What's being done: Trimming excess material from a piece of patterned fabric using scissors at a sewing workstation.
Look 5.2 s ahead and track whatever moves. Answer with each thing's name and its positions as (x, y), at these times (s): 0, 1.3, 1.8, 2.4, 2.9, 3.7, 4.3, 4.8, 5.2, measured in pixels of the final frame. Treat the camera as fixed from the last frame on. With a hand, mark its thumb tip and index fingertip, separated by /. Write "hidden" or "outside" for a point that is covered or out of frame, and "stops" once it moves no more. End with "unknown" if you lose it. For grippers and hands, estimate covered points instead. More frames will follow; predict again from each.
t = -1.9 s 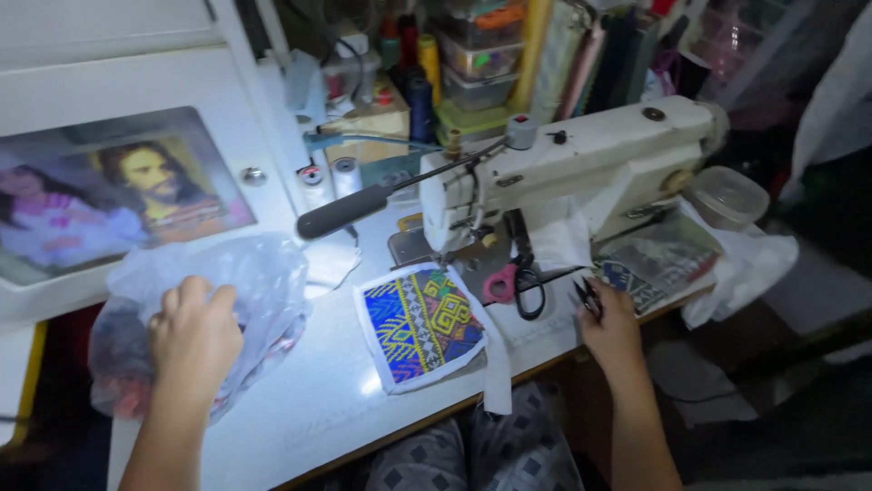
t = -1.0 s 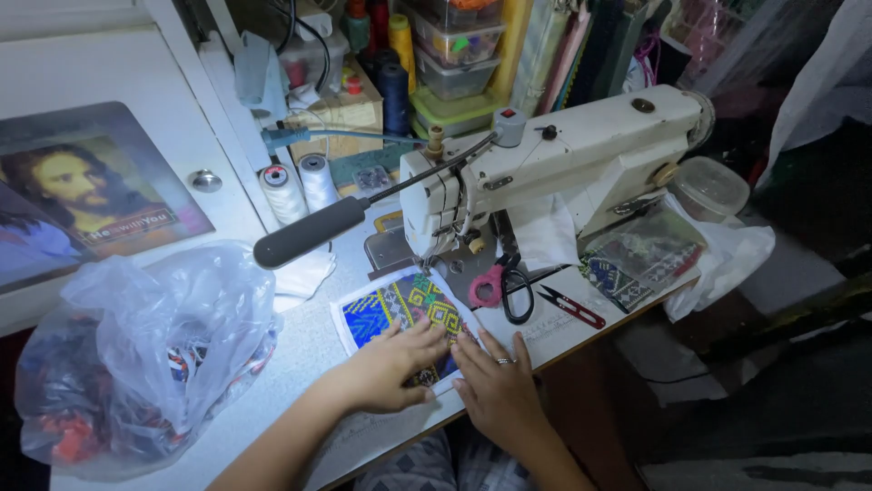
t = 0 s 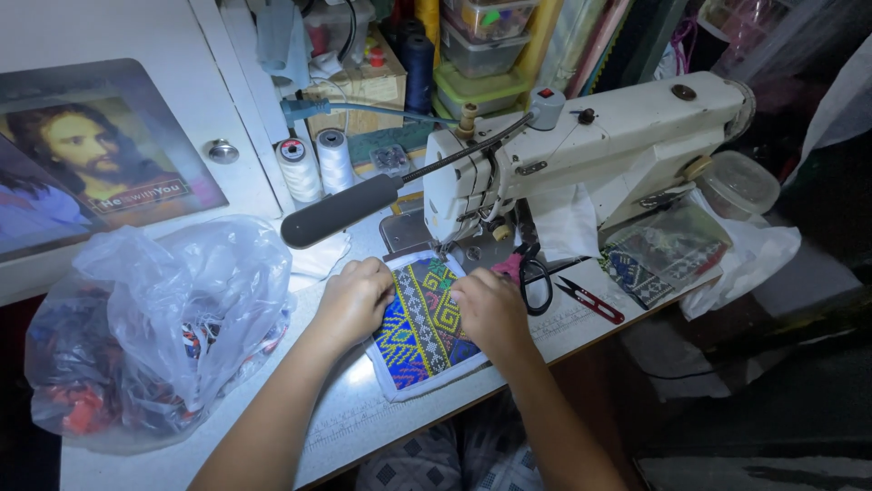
patterned fabric square with white binding: (424, 322) (399, 338) (422, 322) (426, 326) (438, 327) (428, 324) (421, 316) stops
left hand: (386, 298)/(387, 297) (173, 302)/(183, 283) (260, 294)/(278, 276) (380, 311)/(382, 302) (380, 295)/(385, 291) (465, 327)/(465, 307) (484, 354)/(486, 317) (487, 361)/(482, 314) (465, 321)/(461, 284)
right hand: (451, 293)/(453, 290) (285, 262)/(295, 259) (392, 296)/(392, 300) (497, 378)/(496, 362) (496, 352)/(499, 321) (502, 342)/(500, 315) (497, 353)/(491, 325) (501, 367)/(491, 336) (499, 360)/(493, 329)

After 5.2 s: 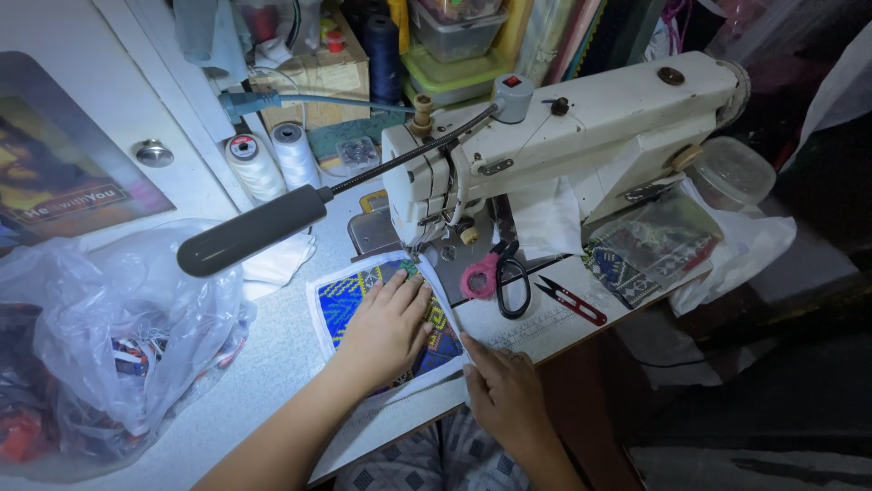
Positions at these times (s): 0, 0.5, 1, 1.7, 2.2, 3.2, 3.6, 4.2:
patterned fabric square with white binding: (386, 323) (387, 322) (384, 325) (386, 328) (388, 323) (389, 324) (392, 331) (402, 347)
scissors with pink and black handles: (499, 269) (499, 269) (499, 269) (499, 269) (500, 263) (547, 254) stops
left hand: (432, 326)/(429, 286) (452, 359)/(453, 312) (446, 370)/(452, 336) (433, 361)/(443, 322) (434, 356)/(449, 320) (444, 364)/(452, 323) (445, 369)/(453, 327) (477, 383)/(459, 383)
right hand: (468, 366)/(463, 333) (472, 368)/(468, 335) (471, 375)/(457, 340) (471, 376)/(456, 345) (468, 305)/(469, 271) (493, 419)/(492, 398) (497, 425)/(496, 424) (506, 435)/(501, 434)

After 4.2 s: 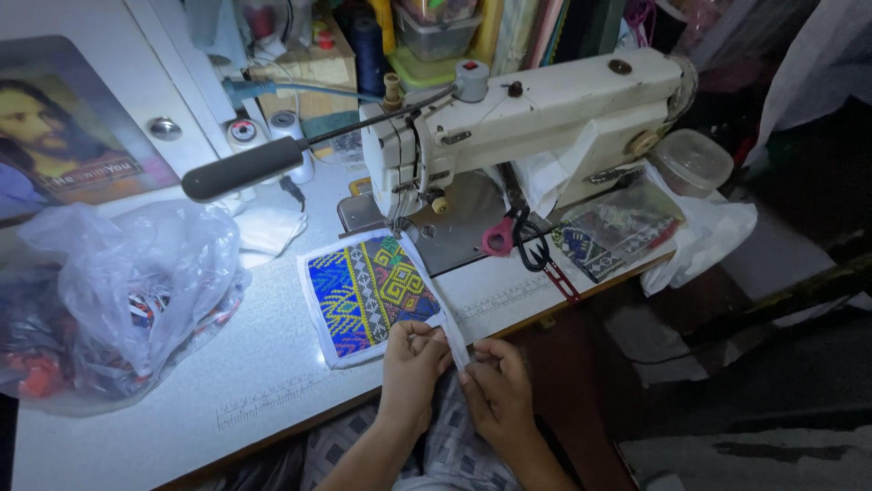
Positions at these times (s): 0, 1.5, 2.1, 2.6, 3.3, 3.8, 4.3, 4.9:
left hand: (442, 335)/(426, 334) (442, 363)/(437, 357) (426, 342)/(436, 320) (431, 355)/(433, 329) (412, 308)/(421, 284) (408, 310)/(421, 282) (413, 312)/(413, 273) (413, 309)/(414, 270)
right hand: (465, 375)/(461, 377) (462, 339)/(465, 317) (450, 347)/(450, 318) (448, 349)/(440, 324) (442, 348)/(432, 332) (442, 353)/(431, 334) stops

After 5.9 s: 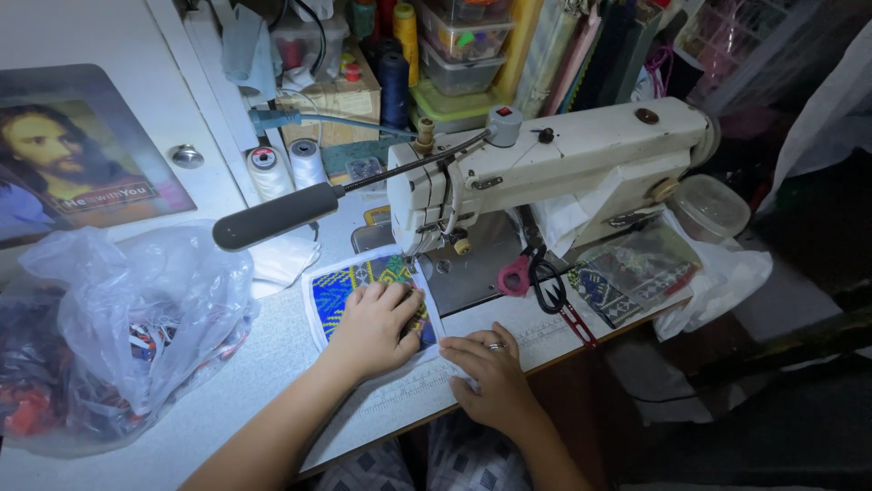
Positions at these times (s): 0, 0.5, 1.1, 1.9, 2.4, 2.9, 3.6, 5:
patterned fabric square with white binding: (372, 307) (367, 293) (361, 278) (355, 262) (351, 269) (349, 265) (360, 261) (357, 261)
left hand: (420, 327)/(421, 294) (414, 310)/(415, 286) (407, 297)/(403, 276) (392, 277)/(392, 255) (406, 316)/(407, 312) (417, 307)/(408, 299) (434, 310)/(413, 302) (433, 357)/(432, 363)
right hand: (454, 379)/(441, 354) (450, 361)/(434, 338) (443, 343)/(431, 315) (434, 320)/(419, 296) (445, 311)/(439, 292) (449, 313)/(442, 296) stops

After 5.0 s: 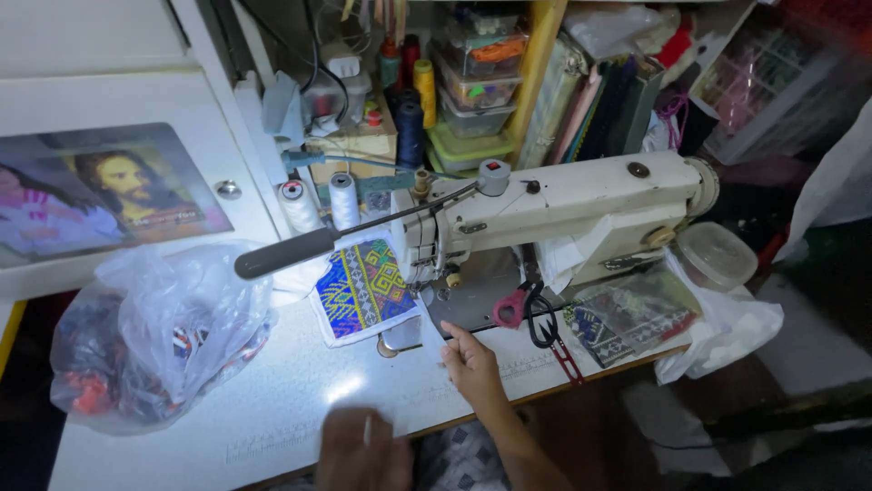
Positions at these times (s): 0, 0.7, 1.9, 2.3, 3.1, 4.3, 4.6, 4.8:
left hand: (406, 387)/(405, 392) (198, 354)/(196, 348) unknown
right hand: (446, 347)/(443, 322) (420, 358)/(421, 345) (427, 342)/(428, 319) (439, 333)/(433, 305) (439, 334)/(436, 318) (442, 344)/(434, 328) (442, 342)/(439, 323) (442, 343)/(440, 323)

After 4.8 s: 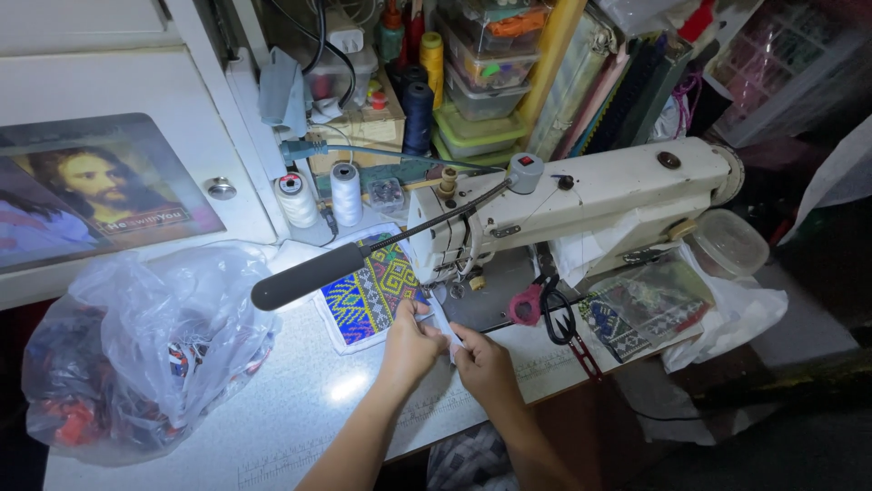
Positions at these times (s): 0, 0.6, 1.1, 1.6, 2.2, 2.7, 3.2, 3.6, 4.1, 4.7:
left hand: (442, 339)/(427, 315) (442, 342)/(427, 318) (440, 344)/(429, 328) (439, 346)/(426, 336) (438, 356)/(435, 322) (435, 348)/(433, 321) (423, 338)/(420, 309) (422, 339)/(419, 317) (427, 349)/(430, 324) (440, 369)/(440, 340)
right hand: (459, 347)/(454, 325) (456, 349)/(447, 334) (461, 355)/(443, 338) (454, 361)/(443, 338) (457, 361)/(440, 340) (451, 354)/(438, 347) (441, 336)/(429, 326) (446, 335)/(431, 317) (448, 330)/(442, 309) (454, 336)/(444, 307)

